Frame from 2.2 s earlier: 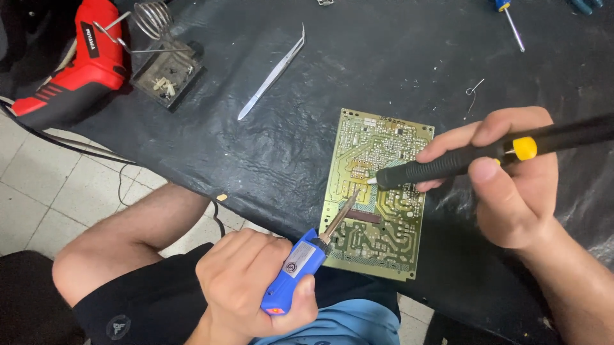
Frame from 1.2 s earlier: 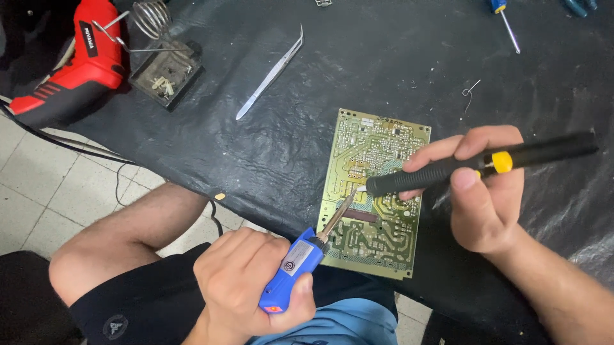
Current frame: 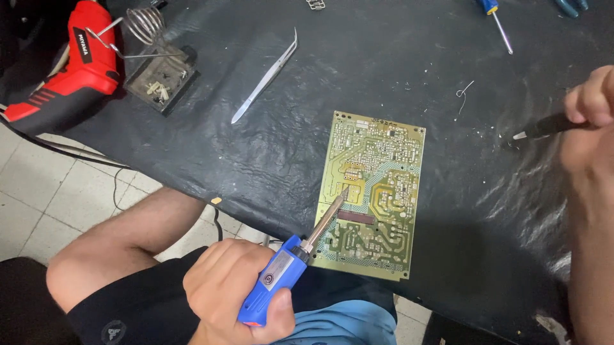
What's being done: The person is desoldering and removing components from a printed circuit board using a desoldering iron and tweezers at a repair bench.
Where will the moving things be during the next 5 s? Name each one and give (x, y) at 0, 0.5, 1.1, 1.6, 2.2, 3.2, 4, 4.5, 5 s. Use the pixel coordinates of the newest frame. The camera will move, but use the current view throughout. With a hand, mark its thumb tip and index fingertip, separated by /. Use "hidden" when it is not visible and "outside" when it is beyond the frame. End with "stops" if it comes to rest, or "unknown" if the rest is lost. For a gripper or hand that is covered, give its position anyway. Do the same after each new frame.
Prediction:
blue soldering iron: (281, 271) (278, 275) (240, 276) (144, 275) (152, 274) (264, 261) stops
black desoldering pump with yellow button: (571, 121) (573, 111) (584, 116) (538, 100) (485, 82) (398, 189) (382, 195) stops
curled piece of solder wire: (463, 96) (463, 96) (463, 96) (463, 96) (460, 113) hidden hidden hidden hidden
left hand: (285, 287)/(277, 265) (281, 292)/(276, 268) (236, 300)/(237, 265) (111, 307)/(171, 265) (125, 302)/(165, 256) (267, 267)/(262, 258) stops
right hand: outside outside/(602, 95) outside unknown

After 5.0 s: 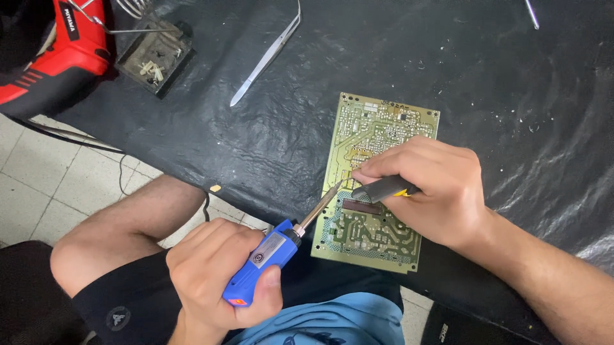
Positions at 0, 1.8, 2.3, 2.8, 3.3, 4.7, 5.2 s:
blue soldering iron: (270, 254) (270, 260) (273, 254) (272, 253) (272, 253) (289, 261) (294, 259)
black desoldering pump with yellow button: (391, 188) (609, 104) (572, 88) (498, 163) (476, 178) (585, 107) (595, 107)
left hand: (274, 262)/(267, 251) (276, 266)/(267, 255) (279, 262)/(269, 251) (279, 261)/(269, 248) (278, 262)/(270, 247) (293, 271)/(283, 257) (302, 269)/(288, 253)
right hand: (394, 172)/(366, 177) outside (587, 76)/(575, 46) (516, 175)/(490, 154) (479, 191)/(463, 167) outside outside

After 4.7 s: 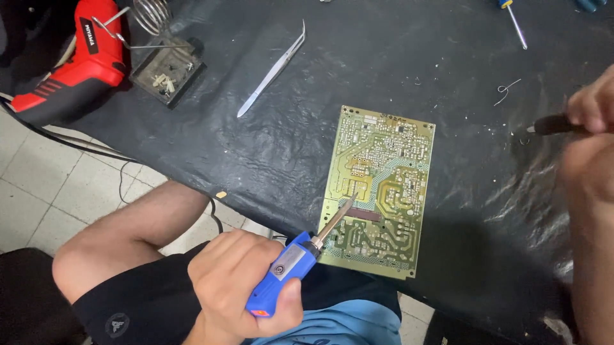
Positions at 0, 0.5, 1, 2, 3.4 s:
black desoldering pump with yellow button: (571, 123) (582, 122) (550, 65) (403, 189) (399, 195)
right hand: outside/(610, 120) (612, 92)/(613, 113) (517, 81)/(547, 63) (401, 183)/(379, 186) (400, 178)/(376, 186)

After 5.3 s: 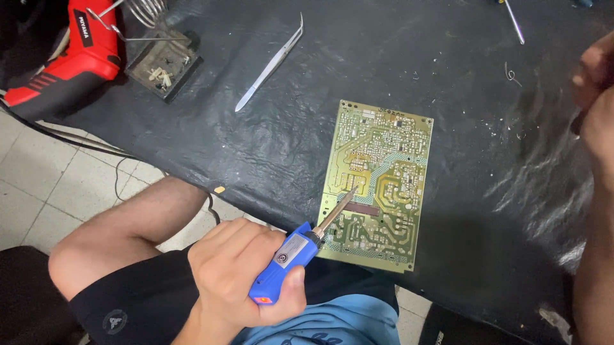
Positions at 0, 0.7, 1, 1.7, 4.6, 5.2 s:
blue soldering iron: (292, 255) (291, 255) (291, 255) (291, 253) (55, 66) (60, 67)
black desoldering pump with yellow button: (583, 120) (565, 77) (552, 102) (486, 163) hidden outside
left hand: (299, 265)/(286, 252) (299, 265)/(285, 251) (300, 263)/(285, 252) (300, 264)/(285, 251) (85, 79)/(43, 74) (34, 149)/outside
right hand: outside/(589, 70) (561, 65)/(560, 48) (530, 102)/(553, 77) (463, 162)/(488, 151) outside outside

